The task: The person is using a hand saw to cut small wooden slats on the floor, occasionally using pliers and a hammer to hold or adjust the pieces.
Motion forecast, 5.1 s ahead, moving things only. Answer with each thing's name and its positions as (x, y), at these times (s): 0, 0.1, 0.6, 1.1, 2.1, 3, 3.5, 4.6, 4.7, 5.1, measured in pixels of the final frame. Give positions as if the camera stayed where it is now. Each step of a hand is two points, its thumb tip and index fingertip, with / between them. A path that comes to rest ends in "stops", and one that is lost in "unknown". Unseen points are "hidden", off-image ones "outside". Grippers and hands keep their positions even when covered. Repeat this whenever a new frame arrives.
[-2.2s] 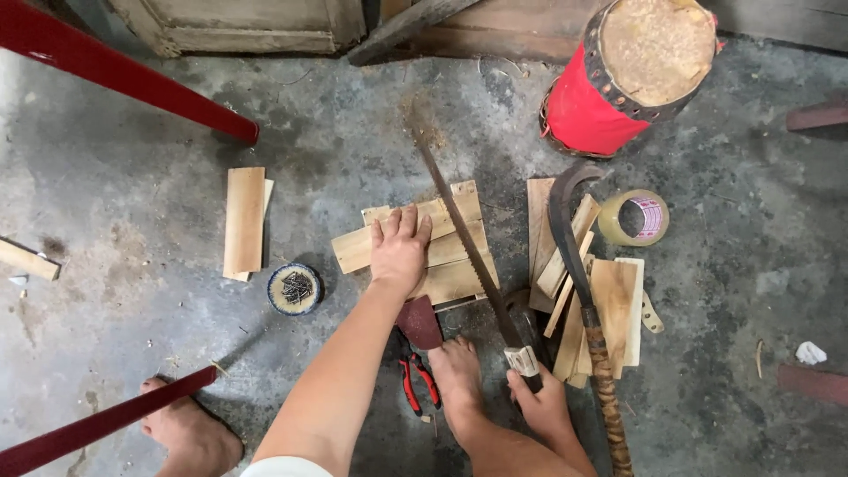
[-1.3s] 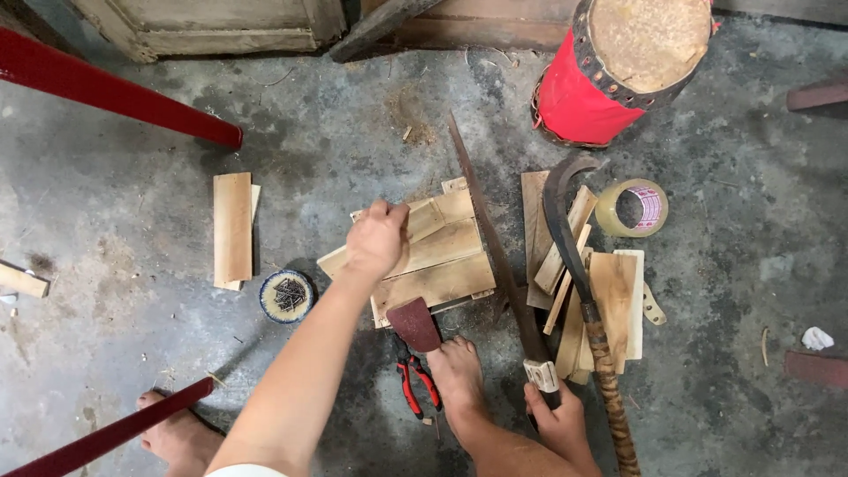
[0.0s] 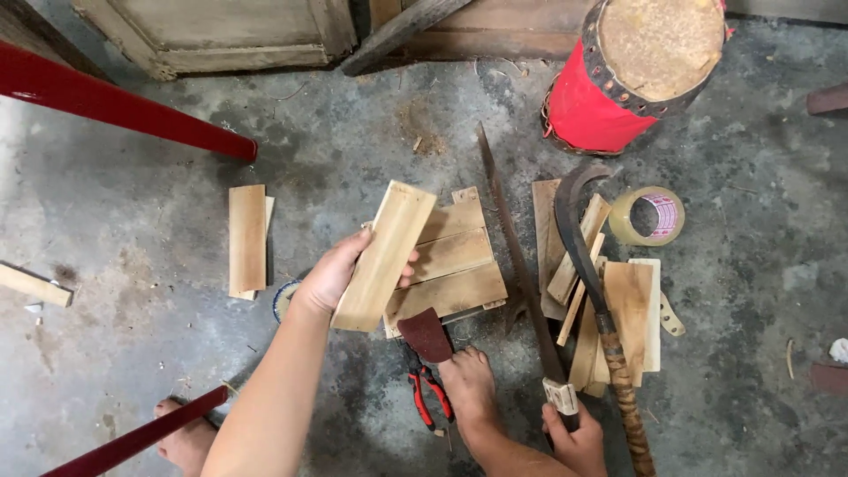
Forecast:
hand saw: (525, 281) (523, 282) (517, 288) (492, 290) (480, 288) (475, 285) (470, 267) (492, 282) (494, 281) (483, 283)
light wooden slat: (384, 258) (387, 262) (398, 243) stops
left hand: (368, 230)/(397, 233) (369, 236)/(404, 245) (425, 253)/(424, 222) (427, 256)/(427, 224) (423, 254)/(425, 229) (419, 258)/(427, 227) (422, 257)/(426, 229) (426, 255)/(423, 232) (427, 255)/(423, 232) (433, 254)/(427, 224)
right hand: (548, 411)/(549, 403) (549, 410)/(550, 403) (544, 413)/(549, 399) (525, 419)/(533, 397) (522, 412)/(530, 385) (511, 404)/(520, 378) (503, 379)/(515, 358) (534, 408)/(535, 380) (536, 415)/(534, 385) (520, 404)/(528, 383)

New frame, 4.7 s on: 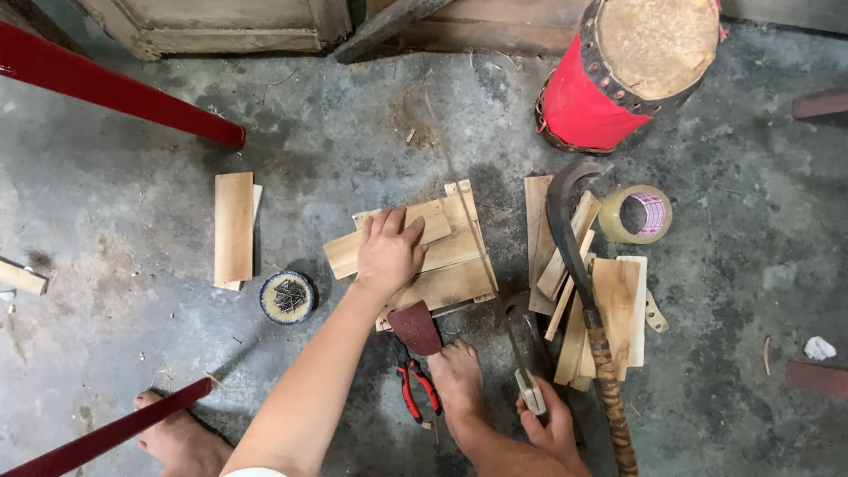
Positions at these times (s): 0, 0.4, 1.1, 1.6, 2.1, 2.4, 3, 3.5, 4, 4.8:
hand saw: (488, 273) (477, 275) (467, 278) (471, 277) (470, 278) (469, 277) (464, 259) (455, 237) (457, 243) (455, 232)
right hand: (526, 406)/(525, 377) (511, 396)/(519, 374) (504, 401)/(516, 375) (507, 404)/(516, 379) (508, 406)/(518, 381) (508, 407)/(517, 380) (492, 375)/(503, 350) (483, 353)/(492, 337) (486, 352)/(495, 334) (487, 344)/(498, 324)

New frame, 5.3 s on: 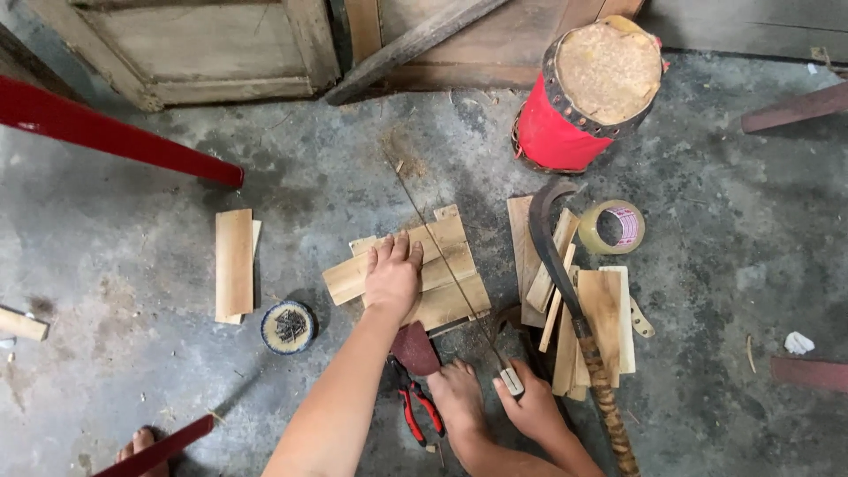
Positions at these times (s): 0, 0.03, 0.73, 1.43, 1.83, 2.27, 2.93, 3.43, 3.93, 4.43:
right hand: (499, 385)/(509, 364) (500, 384)/(511, 362) (437, 375)/(437, 391) (493, 388)/(503, 364) (494, 395)/(502, 376) (495, 399)/(502, 379) (499, 402)/(507, 382) (496, 400)/(506, 380) (498, 397)/(510, 379) (489, 371)/(501, 351)

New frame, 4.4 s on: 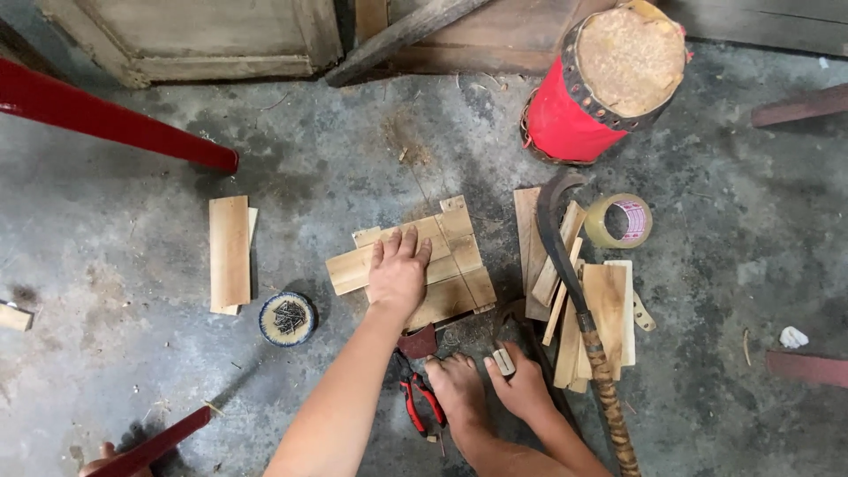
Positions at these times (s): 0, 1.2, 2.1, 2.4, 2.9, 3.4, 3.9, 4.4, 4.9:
hand saw: (456, 262) (449, 243) (453, 248) (462, 264) (465, 274) (530, 269) (513, 278) (514, 280) (486, 288)
light wooden slat: (388, 256) (392, 255) (392, 254) (392, 251) (390, 251) (385, 247) (407, 264) (397, 251) (391, 250)
left hand: (417, 269)/(425, 242) (422, 269)/(428, 245) (424, 272)/(429, 245) (425, 270)/(432, 247) (424, 268)/(429, 243) (405, 259)/(401, 226) (427, 269)/(418, 244) (418, 261)/(415, 231) (411, 262)/(412, 233)
right hand: (489, 367)/(501, 347) (483, 361)/(492, 348) (485, 362)/(490, 354) (490, 375)/(497, 357) (489, 383)/(495, 366) (538, 388)/(536, 383) (530, 397)/(531, 392) (530, 398)/(530, 386) (521, 410)/(526, 389)

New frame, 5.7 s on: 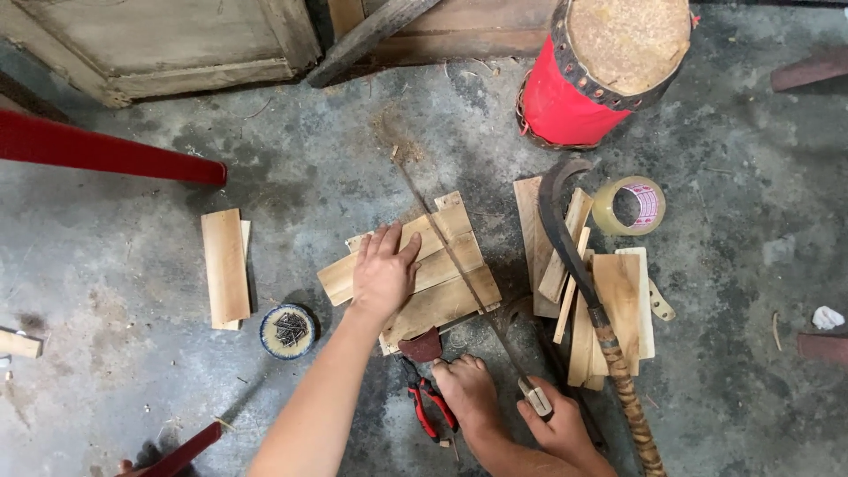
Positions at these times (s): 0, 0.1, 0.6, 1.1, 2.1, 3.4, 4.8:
hand saw: (473, 291) (472, 292) (458, 267) (454, 254) (459, 264) (440, 237) (451, 249)
right hand: (523, 409)/(525, 385) (522, 406)/(525, 384) (503, 378)/(515, 358) (500, 366)/(511, 346) (503, 368)/(510, 352) (491, 345)/(501, 326) (497, 359)/(506, 339)

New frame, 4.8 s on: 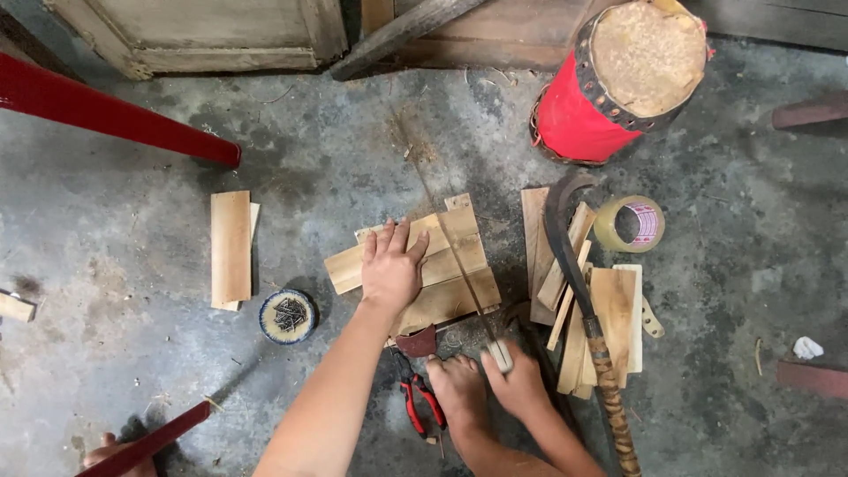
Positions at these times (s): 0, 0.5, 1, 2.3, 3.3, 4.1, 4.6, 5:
hand saw: (453, 252) (451, 248) (461, 269) (443, 228) (472, 285) (463, 268) (469, 279) (454, 245)
right hand: (489, 362)/(498, 344) (487, 356)/(493, 342) (488, 371)/(495, 367) (474, 336)/(488, 324) (505, 394)/(514, 377) (496, 371)/(505, 358) (503, 384)/(513, 370) (482, 355)/(494, 347)

